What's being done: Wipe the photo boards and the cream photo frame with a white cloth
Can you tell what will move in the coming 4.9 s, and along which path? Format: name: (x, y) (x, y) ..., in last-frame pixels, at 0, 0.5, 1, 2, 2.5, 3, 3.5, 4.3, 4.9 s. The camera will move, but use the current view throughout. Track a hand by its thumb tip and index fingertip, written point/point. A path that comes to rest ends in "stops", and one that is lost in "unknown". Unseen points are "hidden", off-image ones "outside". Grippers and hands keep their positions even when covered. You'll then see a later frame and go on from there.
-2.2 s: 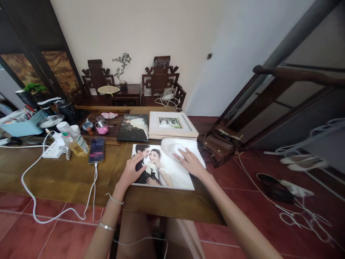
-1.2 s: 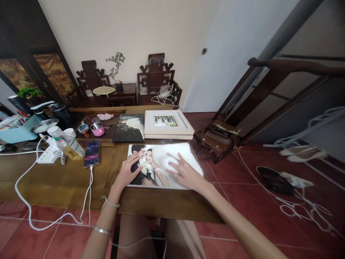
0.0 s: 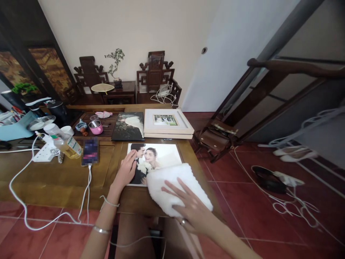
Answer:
white cloth: (177, 188) (172, 153) (168, 159) (157, 147) (165, 185) (158, 162) (181, 181) (154, 145) (177, 186)
right hand: (177, 210)/(172, 211) (164, 164)/(160, 161) (162, 173)/(160, 172) (147, 156)/(143, 153) (167, 204)/(157, 202) (148, 178)/(139, 173) (181, 199)/(175, 199) (148, 150)/(145, 148) (178, 203)/(174, 206)

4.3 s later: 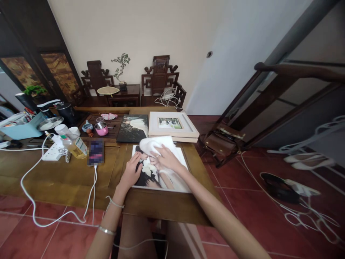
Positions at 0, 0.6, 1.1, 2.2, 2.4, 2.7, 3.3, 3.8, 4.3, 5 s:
white cloth: (159, 147) (182, 189) (178, 151) (182, 166) (190, 191) (183, 168) (183, 189) (176, 149) (185, 184) (175, 181)
right hand: (153, 152)/(150, 150) (183, 206)/(179, 209) (172, 154)/(167, 153) (180, 179)/(173, 176) (190, 213)/(182, 215) (176, 179)/(169, 176) (183, 210)/(180, 213) (170, 153)/(167, 154) (182, 203)/(182, 205) (172, 201)/(166, 200)

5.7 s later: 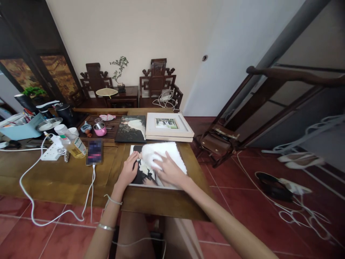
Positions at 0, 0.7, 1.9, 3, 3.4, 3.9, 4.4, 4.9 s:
white cloth: (164, 157) (164, 158) (153, 148) (172, 148) (181, 186) (172, 150) (179, 187) (171, 148)
right hand: (155, 168)/(150, 166) (154, 167)/(149, 162) (148, 147)/(147, 151) (166, 152)/(165, 155) (179, 200)/(180, 204) (166, 155)/(165, 157) (176, 205)/(177, 209) (163, 153)/(162, 154)

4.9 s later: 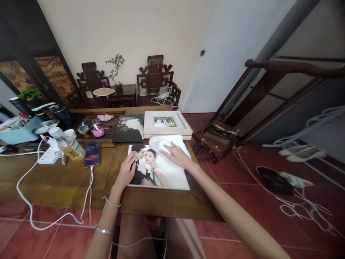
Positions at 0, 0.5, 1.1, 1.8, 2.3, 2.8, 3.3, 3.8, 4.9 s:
white cloth: (169, 147) (174, 183) (168, 164) (159, 148) (168, 180) (156, 163) (172, 163) (150, 149) (176, 150)
right hand: (161, 153)/(160, 154) (170, 201)/(170, 203) (162, 178)/(158, 177) (150, 156)/(147, 154) (166, 199)/(163, 199) (145, 177)/(141, 175) (165, 173)/(163, 172) (143, 152)/(141, 152) (168, 153)/(167, 156)

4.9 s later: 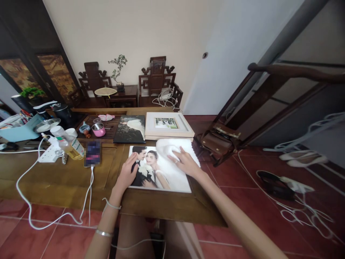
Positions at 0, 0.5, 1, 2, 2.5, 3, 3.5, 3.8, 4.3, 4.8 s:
white cloth: (177, 152) (184, 189) (175, 152) (177, 161) (174, 160) (178, 170) (167, 152) (166, 161) (164, 157) (163, 180)
right hand: (169, 154)/(168, 157) (181, 207)/(184, 213) (168, 159)/(166, 160) (169, 170)/(166, 170) (168, 170)/(166, 169) (172, 183)/(170, 182) (160, 160)/(158, 161) (158, 172)/(155, 172) (155, 166)/(154, 167) (159, 197)/(156, 196)

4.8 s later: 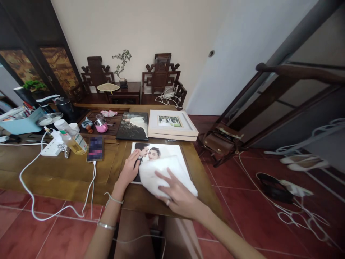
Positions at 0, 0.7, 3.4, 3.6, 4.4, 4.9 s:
white cloth: (165, 177) (158, 164) (176, 153) (175, 149) (164, 150) (180, 162)
right hand: (161, 193)/(157, 193) (147, 179)/(143, 178) (171, 160)/(171, 166) (167, 154)/(165, 157) (156, 160)/(151, 159) (171, 168)/(166, 167)

